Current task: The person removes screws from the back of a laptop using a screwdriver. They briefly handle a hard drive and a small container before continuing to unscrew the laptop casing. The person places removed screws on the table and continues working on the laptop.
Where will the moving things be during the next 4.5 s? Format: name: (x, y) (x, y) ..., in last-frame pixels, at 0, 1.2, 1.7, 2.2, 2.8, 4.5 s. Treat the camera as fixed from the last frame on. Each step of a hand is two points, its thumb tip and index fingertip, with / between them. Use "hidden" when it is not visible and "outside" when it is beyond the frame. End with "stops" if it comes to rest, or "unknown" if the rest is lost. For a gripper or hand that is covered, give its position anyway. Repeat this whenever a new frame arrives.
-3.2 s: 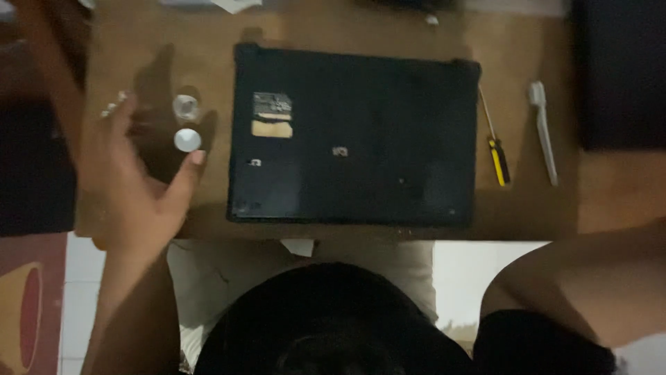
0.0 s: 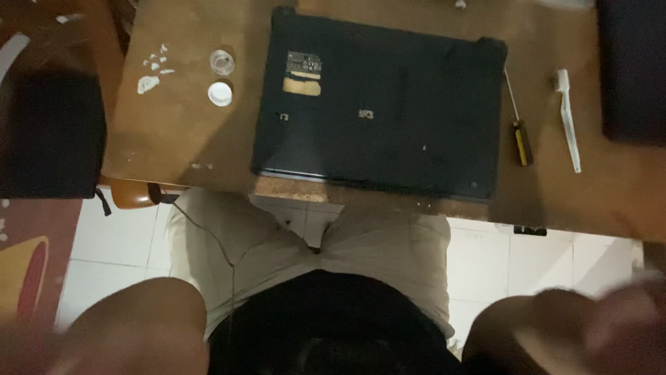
long screwdriver with a clear and red handle: hidden (579, 214) (596, 222) (596, 222) (602, 223) (629, 225)
left hand: (269, 151)/(274, 164) (239, 270)/(281, 241) (120, 186)/(161, 164) (135, 171)/(153, 155) (61, 211)/(80, 189) unknown

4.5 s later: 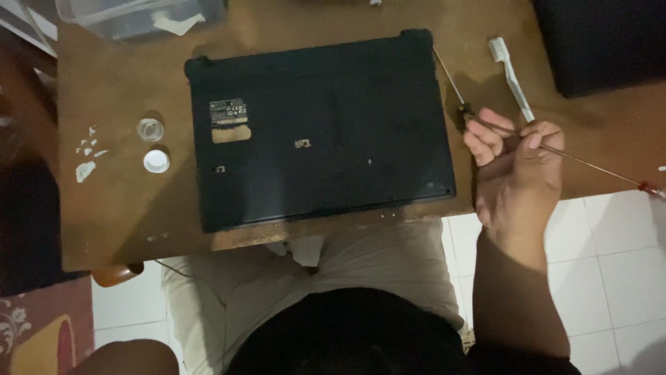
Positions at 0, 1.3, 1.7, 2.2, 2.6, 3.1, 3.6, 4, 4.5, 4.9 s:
long screwdriver with a clear and red handle: (595, 168) outside (389, 41) (333, 69) (300, 39) (338, 58) (298, 47) (322, 27) outside outside
right hand: (536, 133)/(526, 133) (314, 107)/(315, 102) (323, 132)/(315, 137) (313, 133)/(317, 133) (388, 6)/outside outside (264, 9)/(258, 15) outside/(311, 6) outside outside

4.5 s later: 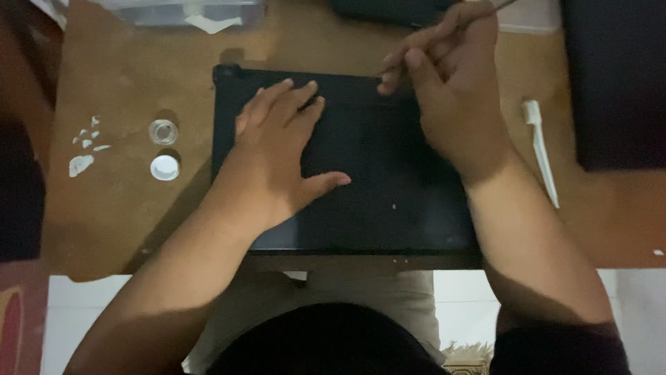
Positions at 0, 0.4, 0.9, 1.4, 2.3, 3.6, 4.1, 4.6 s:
long screwdriver with a clear and red handle: (494, 8) (476, 3) (400, 33) (388, 26) (385, 3) outside outside outside
left hand: (345, 175)/(318, 98) (350, 167)/(325, 90) (351, 173)/(326, 96) (348, 176)/(331, 92) (347, 94)/(361, 99) (341, 70)/(340, 65) (340, 61)/(324, 61) (337, 61)/(330, 68)
right hand: (416, 44)/(438, 35) (395, 45)/(420, 29) (374, 55)/(379, 47) (366, 61)/(370, 56) outside unknown

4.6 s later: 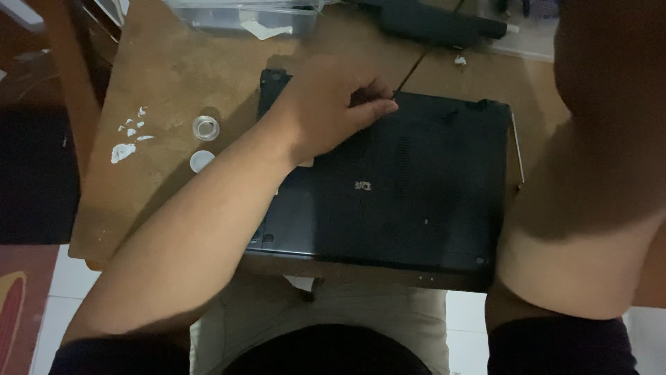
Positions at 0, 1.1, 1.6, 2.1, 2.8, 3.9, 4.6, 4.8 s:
left hand: (392, 106)/(383, 110) (391, 104)/(387, 105) (384, 107)/(389, 107) (388, 110)/(382, 103) (382, 116)/(377, 116) (368, 115)/(367, 113) (394, 129)/(382, 122) (388, 120)/(370, 133)
right hand: outside/(320, 14) (330, 21)/(329, 31) (329, 20)/(328, 30) (331, 24)/(329, 30) (332, 25)/(331, 30) (261, 35)/(259, 34) (173, 60)/(170, 55) (159, 68)/(156, 63)

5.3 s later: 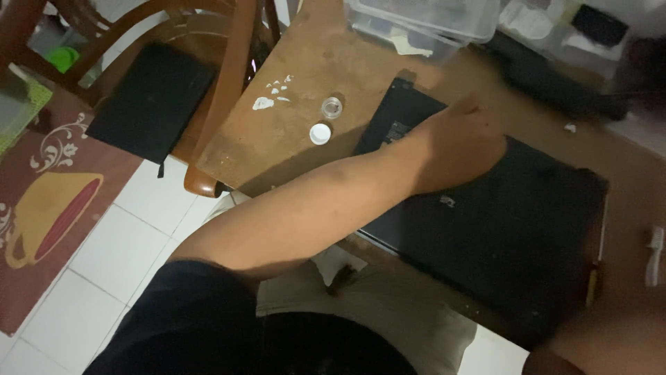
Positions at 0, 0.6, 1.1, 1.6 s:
left hand: (500, 138)/(474, 141) (506, 160)/(474, 135) (462, 135)/(463, 140) (484, 140)/(463, 133)
right hand: (346, 51)/(343, 43) (402, 54)/(401, 44) (420, 51)/(420, 40) (431, 54)/(431, 39)

